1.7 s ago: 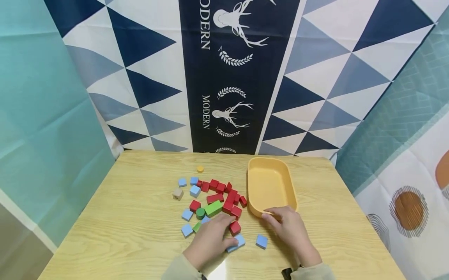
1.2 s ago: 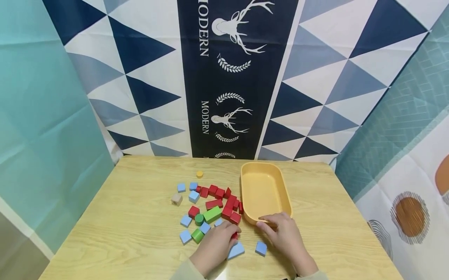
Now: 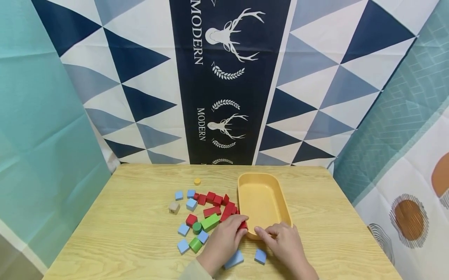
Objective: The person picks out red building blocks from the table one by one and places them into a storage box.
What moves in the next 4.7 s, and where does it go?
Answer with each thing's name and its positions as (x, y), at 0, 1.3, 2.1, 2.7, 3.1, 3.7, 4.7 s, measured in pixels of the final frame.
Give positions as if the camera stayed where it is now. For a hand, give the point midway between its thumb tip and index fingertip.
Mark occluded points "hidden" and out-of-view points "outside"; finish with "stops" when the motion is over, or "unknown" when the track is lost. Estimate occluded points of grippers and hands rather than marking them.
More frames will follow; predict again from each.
red cube block: (243, 226) (264, 214) stops
red triangular block: hidden hidden hidden hidden (243, 226) (245, 230) (248, 212)
left hand: (256, 224) (262, 224) (254, 215) (253, 219) (250, 229) (255, 232) (257, 212)

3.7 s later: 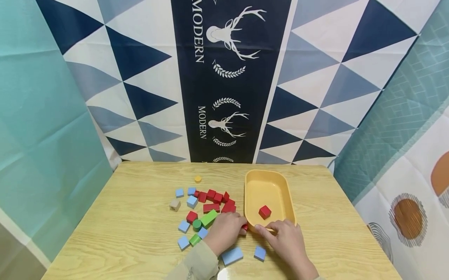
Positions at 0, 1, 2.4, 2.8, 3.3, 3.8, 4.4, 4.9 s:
red triangular block: (245, 227) (248, 210) (256, 221) stops
left hand: (255, 229) (257, 210) (259, 215) (258, 220) (253, 221) stops

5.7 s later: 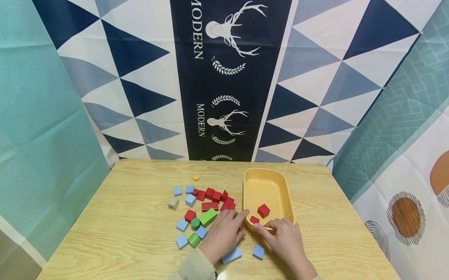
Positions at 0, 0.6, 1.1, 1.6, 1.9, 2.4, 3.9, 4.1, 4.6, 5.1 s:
red cube block: hidden (239, 234) (240, 237) (245, 214) (247, 213) (257, 218) stops
red cube block: hidden hidden hidden (244, 203) (249, 204) (256, 201) stops
red triangular block: (232, 206) (232, 206) (232, 206) (232, 206) (232, 206) (232, 206) (239, 217) (240, 219) (241, 215) (252, 209)
left hand: (255, 222) (257, 226) (256, 227) (258, 203) (263, 204) (243, 204) (247, 220) (250, 221) (253, 217) (264, 212)

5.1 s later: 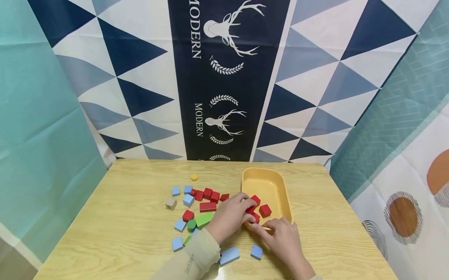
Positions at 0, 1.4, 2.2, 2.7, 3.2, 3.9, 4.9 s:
long red block: hidden (231, 223) (235, 214) (235, 210) (242, 211) (244, 211) (247, 200)
left hand: (262, 212) (240, 224) (244, 215) (246, 212) (253, 213) (257, 212) (219, 211)

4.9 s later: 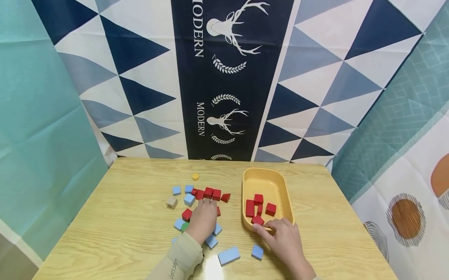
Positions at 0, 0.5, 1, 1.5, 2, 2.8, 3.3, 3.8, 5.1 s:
long red block: (217, 211) (233, 207) (249, 211) (251, 210) (254, 208) (254, 212) stops
red cube block: (187, 215) (187, 215) (187, 215) (187, 215) (187, 215) (185, 217) (184, 218) (182, 225) (184, 236)
left hand: (220, 211) (242, 207) (257, 209) (259, 212) (261, 216) (219, 214) (198, 217) (194, 224) (195, 243)

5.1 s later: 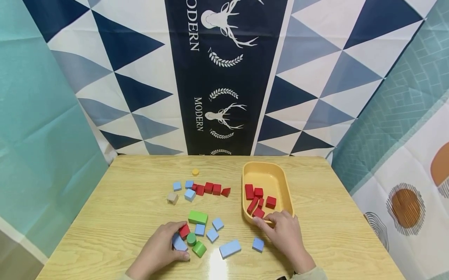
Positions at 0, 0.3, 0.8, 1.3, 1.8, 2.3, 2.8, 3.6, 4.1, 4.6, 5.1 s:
red cube block: (184, 231) (187, 232) (201, 230) (234, 206) (249, 202) stops
red triangular block: (226, 192) (226, 192) (226, 192) (226, 192) (226, 192) (226, 192) (229, 194) (257, 177) stops
red cube block: (217, 189) (217, 189) (217, 189) (217, 189) (217, 189) (217, 189) (217, 189) (217, 189) (217, 189) (216, 192) (240, 177)
dark green cylinder block: (192, 239) (192, 242) (210, 238) (220, 240) stops
light green rounded block: (199, 249) (200, 251) (212, 252) stops
left hand: (196, 238) (201, 238) (213, 232) (243, 207) (255, 193) (235, 192) (238, 197) (253, 178) (221, 192) (224, 192) (248, 178)

